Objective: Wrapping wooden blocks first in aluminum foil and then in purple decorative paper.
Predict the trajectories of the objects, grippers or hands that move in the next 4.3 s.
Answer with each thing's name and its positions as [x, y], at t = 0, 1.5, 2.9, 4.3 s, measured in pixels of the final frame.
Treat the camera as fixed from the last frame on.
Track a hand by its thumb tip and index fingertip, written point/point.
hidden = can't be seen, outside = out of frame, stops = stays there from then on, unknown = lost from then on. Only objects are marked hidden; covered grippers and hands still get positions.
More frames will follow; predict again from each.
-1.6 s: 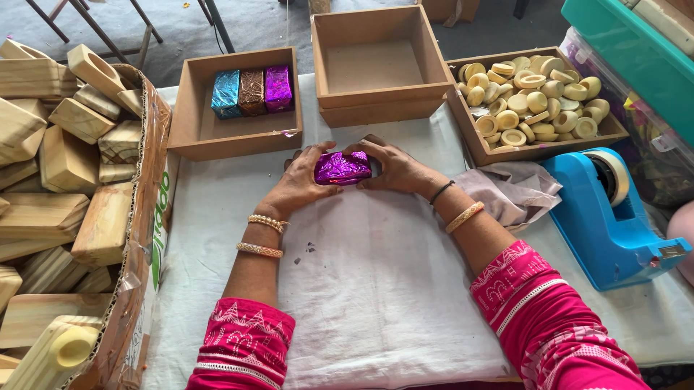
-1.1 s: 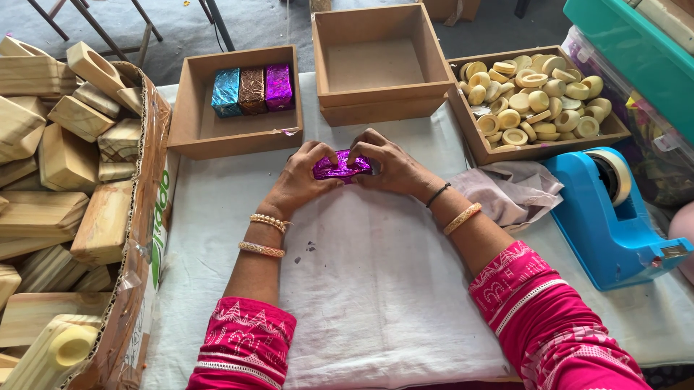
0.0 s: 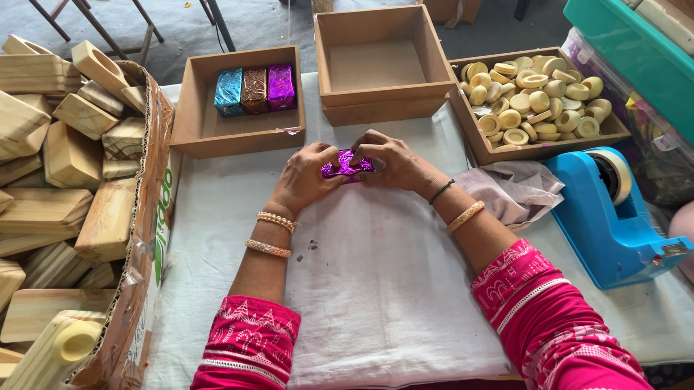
right hand: [364, 179]/[353, 160] [363, 179]/[353, 161] [547, 175]/[546, 164] [641, 257]/[647, 257]

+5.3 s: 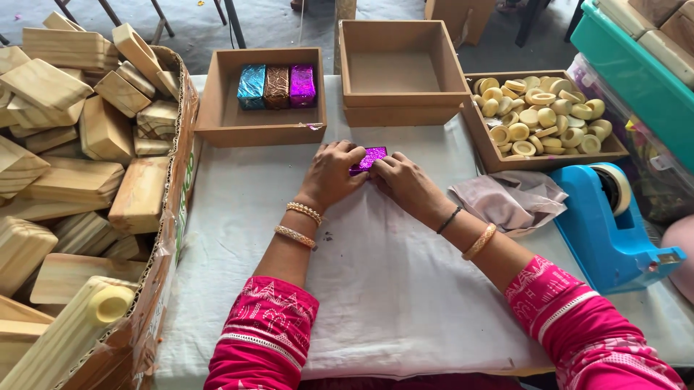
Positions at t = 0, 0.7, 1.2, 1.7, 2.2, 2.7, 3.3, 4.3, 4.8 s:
block wrapped in shiny purple paper: [365, 159] [367, 160] [368, 162] [365, 161] [363, 156] [370, 144] [380, 132] [379, 138] [375, 158]
left hand: [366, 174]/[361, 159] [369, 175]/[366, 156] [368, 173]/[364, 157] [363, 163]/[356, 151] [347, 136]/[349, 137] [339, 125]/[337, 126] [314, 120]/[319, 141] [354, 124]/[350, 122] [372, 145]/[373, 123]
right hand: [375, 181]/[375, 174] [374, 176]/[378, 155] [386, 167]/[385, 155] [383, 184]/[374, 145] [381, 158]/[375, 144] [391, 145]/[381, 135] [402, 138]/[392, 123] [396, 147]/[390, 122] [380, 178]/[375, 132]

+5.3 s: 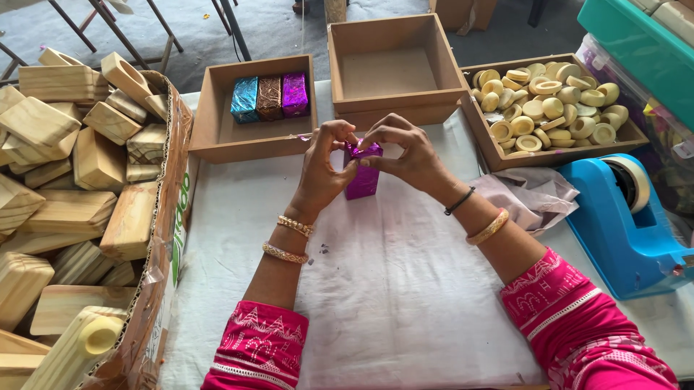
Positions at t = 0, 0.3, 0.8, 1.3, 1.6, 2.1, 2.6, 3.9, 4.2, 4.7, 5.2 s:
block wrapped in shiny purple paper: [362, 171] [362, 172] [361, 171] [362, 170] [363, 168] [360, 168] [360, 168] [226, 81] [227, 84] [234, 91] [224, 94]
left hand: [359, 161]/[351, 128] [357, 163]/[354, 130] [356, 164]/[355, 131] [359, 166]/[357, 125] [359, 164]/[357, 127] [360, 163]/[356, 126] [358, 164]/[364, 147] [229, 84]/[200, 61] [230, 88]/[202, 66] [228, 110]/[214, 92] [236, 102]/[227, 76]
right hand: [362, 162]/[362, 144] [369, 152]/[372, 147] [375, 143]/[368, 137] [372, 147]/[364, 141] [374, 133]/[371, 130] [365, 148]/[365, 139] [380, 135]/[371, 129] [378, 155]/[369, 154] [376, 157]/[369, 156] [375, 162]/[369, 161] [373, 165]/[369, 164]

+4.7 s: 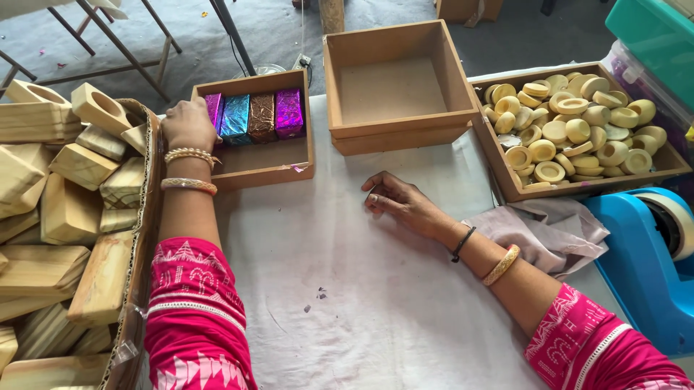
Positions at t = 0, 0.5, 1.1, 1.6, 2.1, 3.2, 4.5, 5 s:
block wrapped in shiny purple paper: [213, 117] [191, 133] stops
pale pink cloth: [542, 234] [542, 234] [542, 234] [542, 234] [542, 234] [444, 301] [369, 232] [367, 255]
wooden block with two round hollows: hidden hidden outside outside outside [367, 232] [354, 227] [336, 221]
plain rectangular wooden block: hidden hidden outside outside outside [382, 324] stops
left hand: [212, 131]/[196, 112] [217, 126]/[206, 98] [372, 314]/[348, 255] outside outside [370, 251]/[370, 206] [321, 223]/[345, 196] [296, 211]/[319, 200]
right hand: [371, 197]/[365, 192] [369, 200]/[365, 196] [374, 221]/[370, 212] [359, 233]/[355, 222] [367, 255]/[359, 236] [368, 281]/[359, 237] [360, 260]/[356, 247] [353, 256]/[351, 242]

